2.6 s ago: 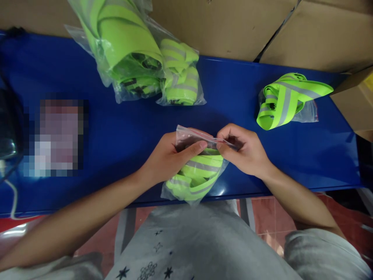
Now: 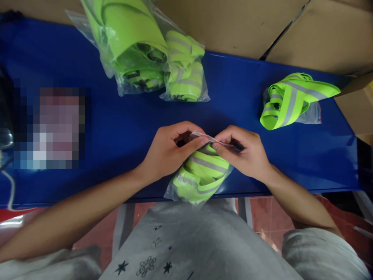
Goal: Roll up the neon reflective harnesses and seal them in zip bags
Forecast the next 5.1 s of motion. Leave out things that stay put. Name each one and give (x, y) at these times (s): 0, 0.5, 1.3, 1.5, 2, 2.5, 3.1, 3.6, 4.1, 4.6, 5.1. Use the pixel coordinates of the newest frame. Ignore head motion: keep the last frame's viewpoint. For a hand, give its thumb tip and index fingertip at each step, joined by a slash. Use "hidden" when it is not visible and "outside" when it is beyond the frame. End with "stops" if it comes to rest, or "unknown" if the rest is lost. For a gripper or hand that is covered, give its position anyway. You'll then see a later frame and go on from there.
small zip bag with rolled neon harness: (200, 171) (200, 174) (211, 131) (232, 87) (236, 81) stops
neon reflective harness with black buckle: (291, 100) (291, 100) (291, 100) (291, 100) (291, 100) (291, 100) (305, 88) (207, 128) (203, 119) (183, 133) (206, 126)
left hand: (210, 138)/(207, 139) (212, 146)/(210, 148) (185, 107)/(186, 89) (183, 109)/(186, 100) (202, 134)/(207, 136) (205, 136)/(207, 138) (205, 146)/(211, 111) (208, 155)/(214, 118) (201, 144)/(201, 108) (199, 129)/(203, 120) (189, 131)/(193, 101)
right hand: (214, 146)/(215, 146) (213, 147)/(213, 148) (239, 104)/(239, 111) (271, 69)/(271, 64) (311, 108)/(318, 109) (311, 93)/(320, 83) (278, 116)/(314, 74) (222, 143)/(240, 113) (228, 140)/(229, 108) (228, 191)/(230, 182) (240, 136)/(246, 125)

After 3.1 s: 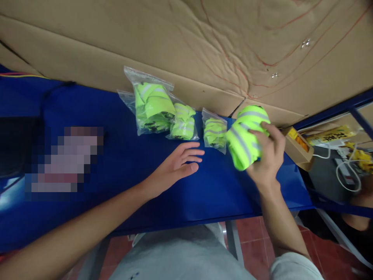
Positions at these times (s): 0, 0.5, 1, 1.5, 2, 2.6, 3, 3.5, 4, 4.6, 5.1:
neon reflective harness with black buckle: (247, 137) (197, 157) (195, 152) (180, 161) (198, 156) (201, 178) (190, 179) (190, 180) (185, 191) stops
left hand: (199, 166)/(201, 147) (200, 174)/(203, 151) (195, 168)/(195, 145) (194, 158)/(195, 153) (188, 159)/(190, 141) (198, 215)/(214, 155) (201, 178)/(194, 165) (201, 189)/(202, 162) (201, 190)/(199, 137) (204, 173)/(194, 164) (204, 173)/(206, 163)
right hand: (238, 150)/(246, 133) (209, 169)/(217, 149) (212, 166)/(211, 146) (214, 197)/(214, 186) (219, 162)/(222, 155) (211, 176)/(204, 174) (219, 157)/(208, 147) (202, 174)/(205, 154) (207, 174)/(196, 162) (215, 152)/(191, 167) (193, 184)/(193, 158)

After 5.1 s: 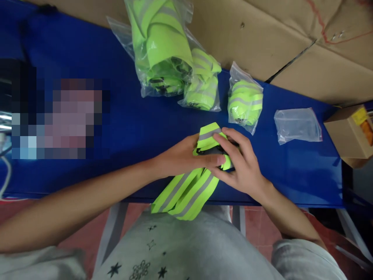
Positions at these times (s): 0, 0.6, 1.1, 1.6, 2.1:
neon reflective harness with black buckle: (197, 174) (213, 168) (207, 171) (201, 173) (203, 174)
left hand: (226, 159)/(228, 144) (222, 165)/(225, 117) (213, 154)/(222, 140) (204, 148)/(208, 141) (205, 152)/(207, 143)
right hand: (209, 167)/(214, 136) (250, 132)/(232, 137) (223, 145)/(221, 142) (209, 161)/(211, 134) (215, 158)/(218, 138)

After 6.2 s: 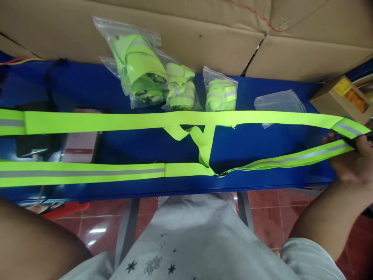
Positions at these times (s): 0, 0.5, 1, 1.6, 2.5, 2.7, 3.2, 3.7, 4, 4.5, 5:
neon reflective harness with black buckle: (201, 144) (203, 147) (203, 149) (200, 150) (200, 155) (198, 155) (195, 158) (200, 150) (198, 161) (196, 165) (198, 173)
right hand: (353, 127)/(346, 124) (310, 128)/(337, 93) (226, 123)/(213, 93) (226, 128)/(213, 98) (209, 137)/(202, 109) (204, 144)/(194, 119) (209, 172)/(201, 133) (225, 132)/(210, 134) (216, 139)/(205, 144) unknown

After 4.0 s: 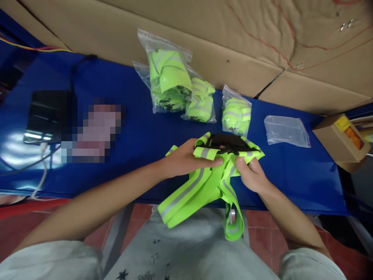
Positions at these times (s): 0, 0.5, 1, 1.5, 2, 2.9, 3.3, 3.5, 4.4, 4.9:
neon reflective harness with black buckle: (213, 175) (210, 178) (210, 186) (212, 184) (228, 165) (241, 166) (234, 149) (239, 154) (215, 148) (231, 154)
left hand: (225, 163)/(227, 154) (223, 159)/(217, 149) (232, 167)/(225, 147) (234, 126)/(219, 108) (279, 110)/(256, 101) unknown

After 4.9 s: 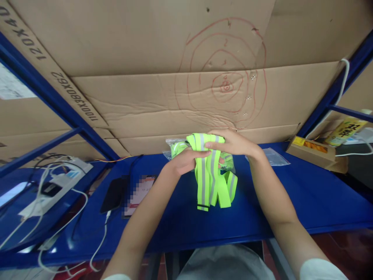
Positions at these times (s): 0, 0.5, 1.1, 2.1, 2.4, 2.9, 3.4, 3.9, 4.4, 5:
neon reflective harness with black buckle: (210, 170) (208, 154) (201, 164) (207, 156) (200, 155) (210, 177) (209, 190) (207, 191) (212, 188) (216, 186)
left hand: (215, 152)/(219, 152) (217, 155)/(219, 152) (215, 159)/(213, 156) (216, 172)/(217, 172) (211, 165)/(210, 169) (222, 189)/(225, 189) (219, 198)/(221, 207) (217, 198)/(218, 197) (217, 209)/(228, 198) (222, 201)/(219, 186)
right hand: (204, 145)/(209, 146) (209, 125)/(211, 130) (197, 151)/(191, 140) (205, 136)/(200, 139) (198, 140)/(197, 137) (210, 168)/(211, 166) (209, 169)/(207, 175) (203, 187)/(202, 173) (211, 170)/(213, 175) (211, 172)/(211, 173)

